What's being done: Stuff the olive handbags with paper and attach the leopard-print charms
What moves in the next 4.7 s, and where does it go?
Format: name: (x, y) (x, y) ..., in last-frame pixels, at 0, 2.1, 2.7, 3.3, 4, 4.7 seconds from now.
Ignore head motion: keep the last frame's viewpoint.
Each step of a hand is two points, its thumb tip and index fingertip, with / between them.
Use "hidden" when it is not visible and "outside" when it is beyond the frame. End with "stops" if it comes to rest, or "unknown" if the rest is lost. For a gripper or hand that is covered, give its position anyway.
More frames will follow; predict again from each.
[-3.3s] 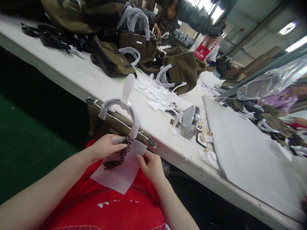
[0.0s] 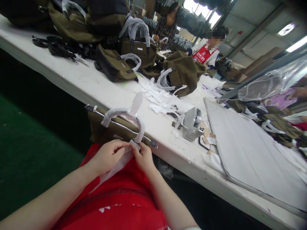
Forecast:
right hand: (132, 145)/(131, 149) (191, 141)/(190, 145) (135, 149)/(136, 154) (134, 147)/(139, 155) (134, 152)/(134, 155) (130, 155)/(126, 154)

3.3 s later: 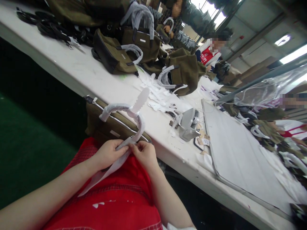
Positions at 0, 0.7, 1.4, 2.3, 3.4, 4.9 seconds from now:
white wrapping paper sheet: (111, 167) (115, 163) (114, 163) (111, 157) (107, 157) hidden
left hand: (130, 147)/(128, 151) (130, 142)/(127, 151) (130, 143)/(129, 150) (100, 167)/(114, 154) (90, 170)/(102, 162) unknown
right hand: (131, 145)/(135, 153) (131, 149)/(131, 152) (126, 153)/(122, 152) (117, 151)/(116, 158) (121, 145)/(118, 150) (199, 129)/(196, 131)

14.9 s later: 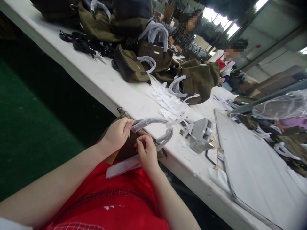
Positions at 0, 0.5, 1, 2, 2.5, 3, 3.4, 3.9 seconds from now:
olive handbag with wrapped handles: (134, 139) (130, 141) (124, 140) (124, 131) (124, 134) stops
left hand: (131, 122)/(134, 126) (128, 136)/(129, 140) (129, 141)/(129, 145) (125, 130)/(127, 134) (125, 132)/(127, 136) (125, 133)/(128, 139) (126, 133)/(128, 140) (123, 131)/(127, 130)
right hand: (139, 142)/(137, 143) (135, 137)/(133, 142) (132, 137)/(135, 144) (129, 126)/(133, 137) (130, 128)/(133, 138) (128, 132)/(130, 140) (130, 133)/(132, 142) (132, 134)/(130, 138)

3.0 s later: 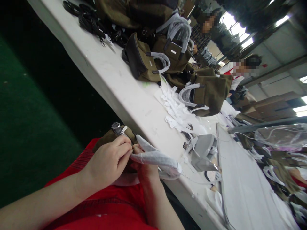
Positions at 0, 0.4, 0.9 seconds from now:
left hand: (130, 149)/(132, 154) (132, 149)/(132, 157) (128, 147)/(134, 145)

